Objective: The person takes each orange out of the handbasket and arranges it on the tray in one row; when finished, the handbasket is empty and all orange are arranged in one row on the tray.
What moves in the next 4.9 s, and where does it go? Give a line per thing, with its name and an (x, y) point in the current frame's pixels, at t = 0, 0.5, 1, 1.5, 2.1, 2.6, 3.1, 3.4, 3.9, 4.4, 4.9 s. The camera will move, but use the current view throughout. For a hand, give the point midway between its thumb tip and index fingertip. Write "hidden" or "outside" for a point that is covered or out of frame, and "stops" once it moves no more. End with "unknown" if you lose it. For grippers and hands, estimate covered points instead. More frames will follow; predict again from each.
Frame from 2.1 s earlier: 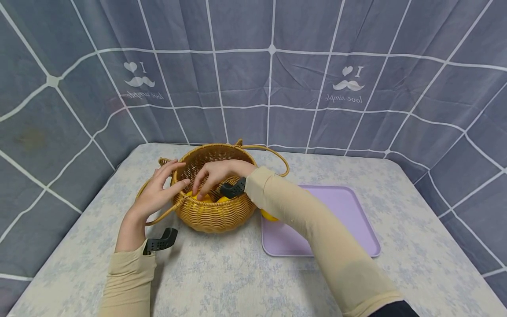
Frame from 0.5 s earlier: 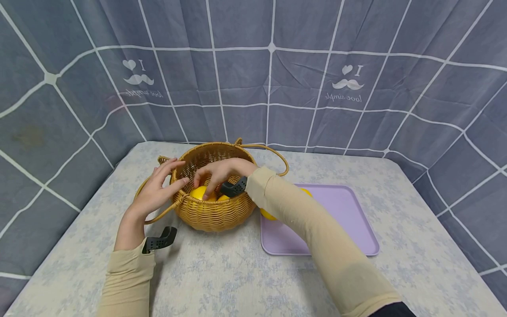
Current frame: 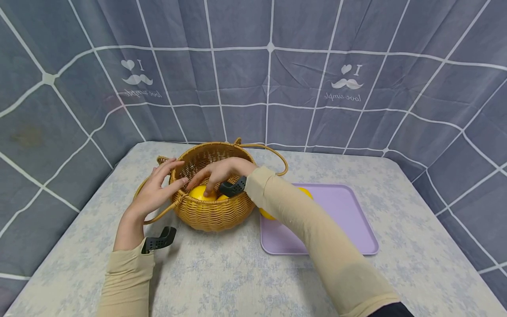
yellow orange: (202, 194) (202, 193) (202, 193) (201, 191) (202, 192) (204, 191) (205, 191) (206, 190) (205, 186) (207, 178) (222, 166)
right hand: (193, 193) (191, 188) (191, 188) (193, 190) (193, 188) (195, 189) (195, 193) (196, 192) (197, 185) (201, 177) (225, 165)

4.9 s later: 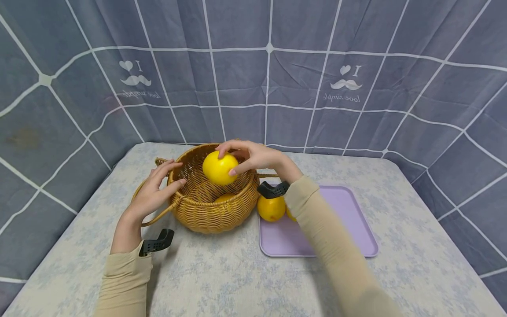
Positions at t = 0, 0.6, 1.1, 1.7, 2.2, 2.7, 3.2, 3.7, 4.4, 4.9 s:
yellow orange: (220, 167) (261, 157) (301, 168) (326, 189) (331, 197) (327, 203) stops
right hand: (223, 167) (268, 159) (310, 172) (332, 192) (336, 197) (330, 202) stops

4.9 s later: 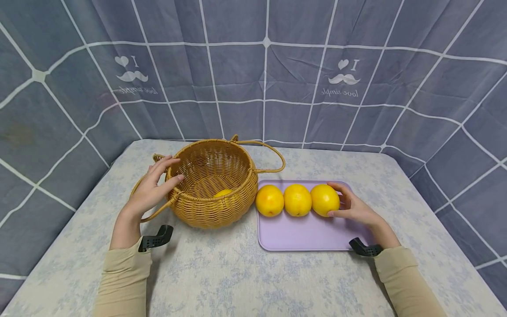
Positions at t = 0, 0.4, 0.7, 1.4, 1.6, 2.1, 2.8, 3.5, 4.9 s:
right hand: (326, 199) (327, 200) (328, 200) (332, 194) (338, 184) (320, 156) (263, 144) (216, 155) (202, 183)

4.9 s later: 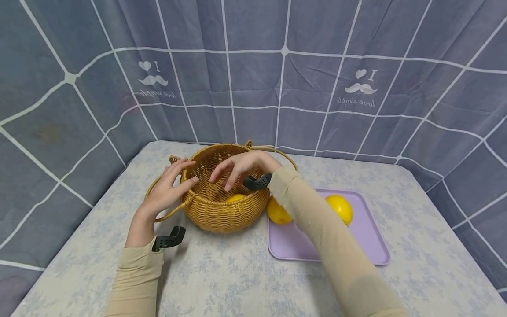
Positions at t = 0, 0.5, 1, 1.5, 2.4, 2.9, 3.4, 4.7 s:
deep yellow orange: (236, 200) (236, 200) (232, 201) (227, 199) (225, 199) (223, 197) (224, 196) (223, 192)
right hand: (215, 186) (221, 194) (222, 194) (218, 189) (219, 194) (217, 188) (216, 189) (216, 185)

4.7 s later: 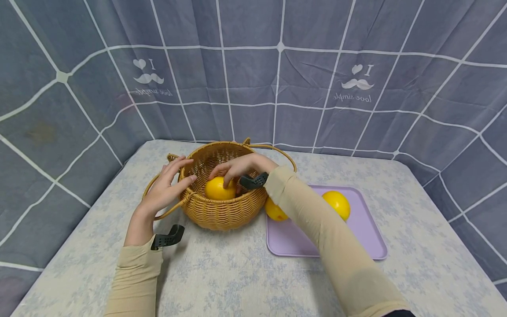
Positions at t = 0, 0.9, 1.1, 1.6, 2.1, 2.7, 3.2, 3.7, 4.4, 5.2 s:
deep yellow orange: (220, 190) (224, 188) (223, 188) (221, 186) (223, 184) (222, 185) (217, 182) (213, 172) (232, 153) (316, 154)
right hand: (214, 183) (217, 183) (215, 182) (212, 179) (215, 180) (215, 181) (211, 178) (209, 167) (236, 147) (322, 151)

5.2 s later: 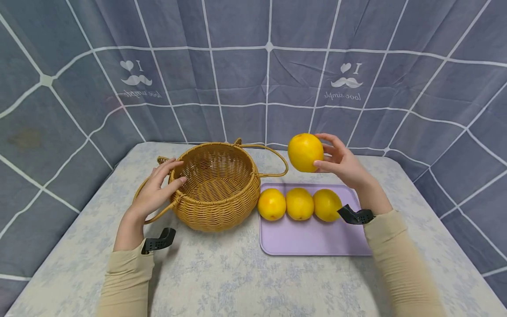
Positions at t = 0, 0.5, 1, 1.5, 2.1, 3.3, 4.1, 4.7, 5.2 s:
deep yellow orange: (306, 152) (341, 173) (360, 189) (357, 201) (358, 204) stops
right hand: (311, 149) (348, 170) (367, 187) (363, 198) (362, 200) (362, 201) stops

